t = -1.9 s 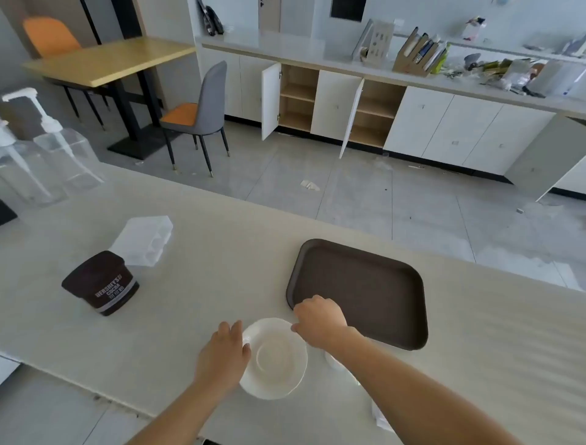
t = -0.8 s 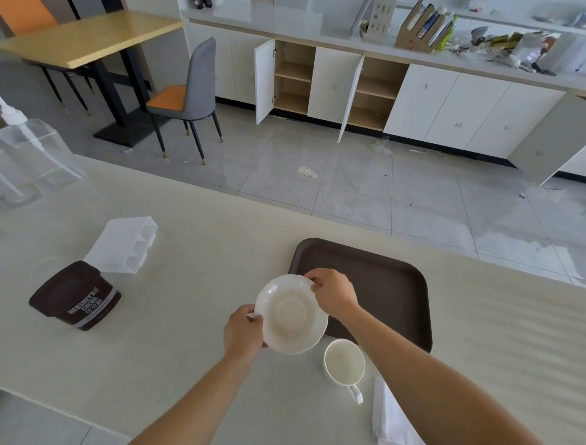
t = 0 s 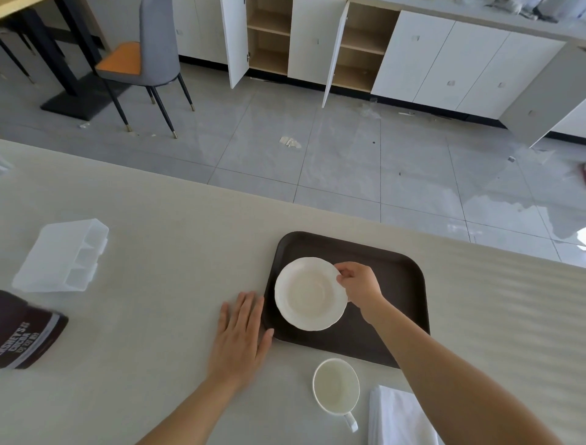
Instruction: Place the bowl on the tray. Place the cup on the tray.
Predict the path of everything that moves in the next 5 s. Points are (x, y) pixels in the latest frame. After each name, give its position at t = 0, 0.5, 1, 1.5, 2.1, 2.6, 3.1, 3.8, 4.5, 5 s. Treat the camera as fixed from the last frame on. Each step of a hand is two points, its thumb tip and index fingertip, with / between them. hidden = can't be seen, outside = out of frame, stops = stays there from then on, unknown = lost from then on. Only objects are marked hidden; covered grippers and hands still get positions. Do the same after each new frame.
white cup with handle: (336, 386) (336, 386) (336, 386) (336, 386) (334, 377) (370, 322) (368, 302) stops
right hand: (341, 277)/(331, 269) (343, 272)/(340, 262) (341, 283)/(336, 273) (372, 347)/(365, 345) (355, 415)/(358, 422) (399, 345)/(396, 347) (395, 316)/(390, 316) (395, 305)/(394, 299) (421, 349)/(420, 340) (409, 412)/(416, 393)

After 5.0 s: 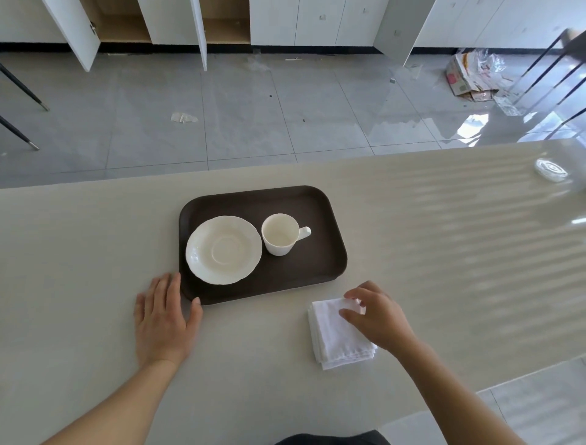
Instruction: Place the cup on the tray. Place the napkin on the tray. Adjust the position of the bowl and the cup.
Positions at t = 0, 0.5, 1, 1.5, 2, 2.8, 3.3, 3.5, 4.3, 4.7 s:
folded white napkin: (342, 332) (340, 334) (342, 323) (343, 245) (330, 235) (330, 238) (315, 236) stops
left hand: (194, 301)/(175, 279) (192, 301)/(174, 279) (193, 302)/(174, 280) (194, 301)/(175, 279) (193, 302)/(175, 280) (194, 301)/(175, 280) (188, 288)/(173, 272) (197, 274)/(180, 260) (203, 272)/(208, 254) (196, 259)/(198, 258)
right hand: (340, 312)/(343, 296) (335, 324)/(348, 294) (344, 304)/(352, 298) (356, 240)/(360, 234) (342, 239)/(348, 235) (337, 245)/(350, 234) (279, 202)/(279, 205) (245, 195)/(245, 198) (247, 219)/(249, 220) (252, 223)/(255, 223)

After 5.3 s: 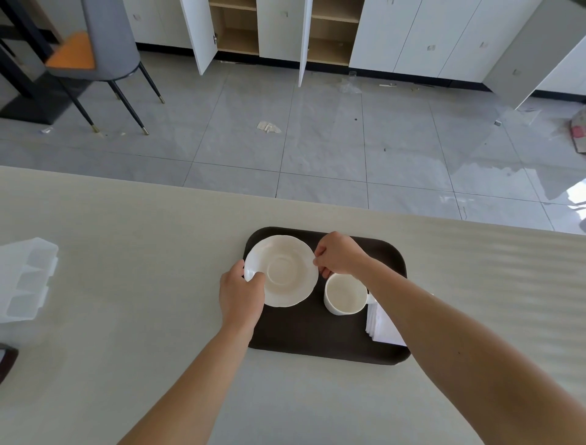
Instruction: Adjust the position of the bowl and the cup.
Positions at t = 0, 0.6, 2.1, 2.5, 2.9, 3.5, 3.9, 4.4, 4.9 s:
shallow white bowl: (281, 271) (283, 262) (282, 257) stops
white cup with handle: (345, 295) (345, 295) (345, 295) (345, 295) (345, 295) (343, 287) (346, 265) (341, 261) (338, 259)
left hand: (256, 280)/(249, 283) (261, 271)/(253, 275) (262, 266)/(259, 260) (261, 268)/(262, 265) (251, 286)/(241, 264) (242, 309)/(232, 282) stops
right hand: (319, 262)/(318, 263) (322, 256)/(322, 259) (318, 258)/(321, 262) (317, 258)/(319, 261) (375, 262)/(361, 262) (364, 295)/(367, 299) (352, 282)/(358, 300) (338, 278)/(343, 297) (334, 276)/(340, 294)

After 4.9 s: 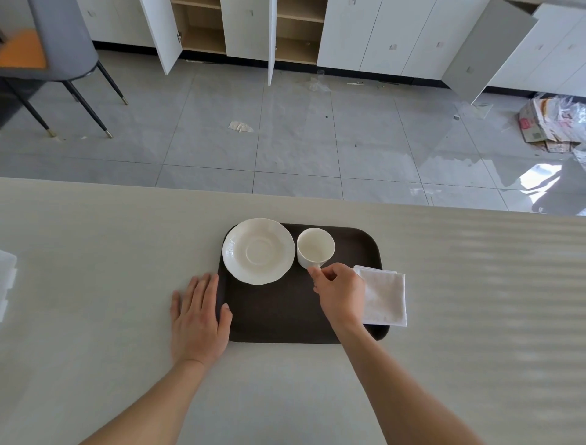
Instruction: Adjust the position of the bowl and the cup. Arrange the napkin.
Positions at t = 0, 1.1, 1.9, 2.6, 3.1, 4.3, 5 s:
folded white napkin: (380, 296) (380, 296) (376, 289) (375, 283) (375, 276) (371, 257) (367, 256)
left hand: (222, 306)/(212, 280) (279, 312)/(279, 296) (343, 322)/(343, 301) (333, 319)/(342, 313) (329, 325)/(340, 316) (357, 293)/(354, 259) (362, 298)/(350, 259)
right hand: (312, 264)/(319, 281) (415, 293)/(415, 292) (387, 289)/(389, 282) (383, 307)/(380, 290) (379, 298)/(376, 284) (371, 280)/(372, 256) (374, 279)/(369, 258)

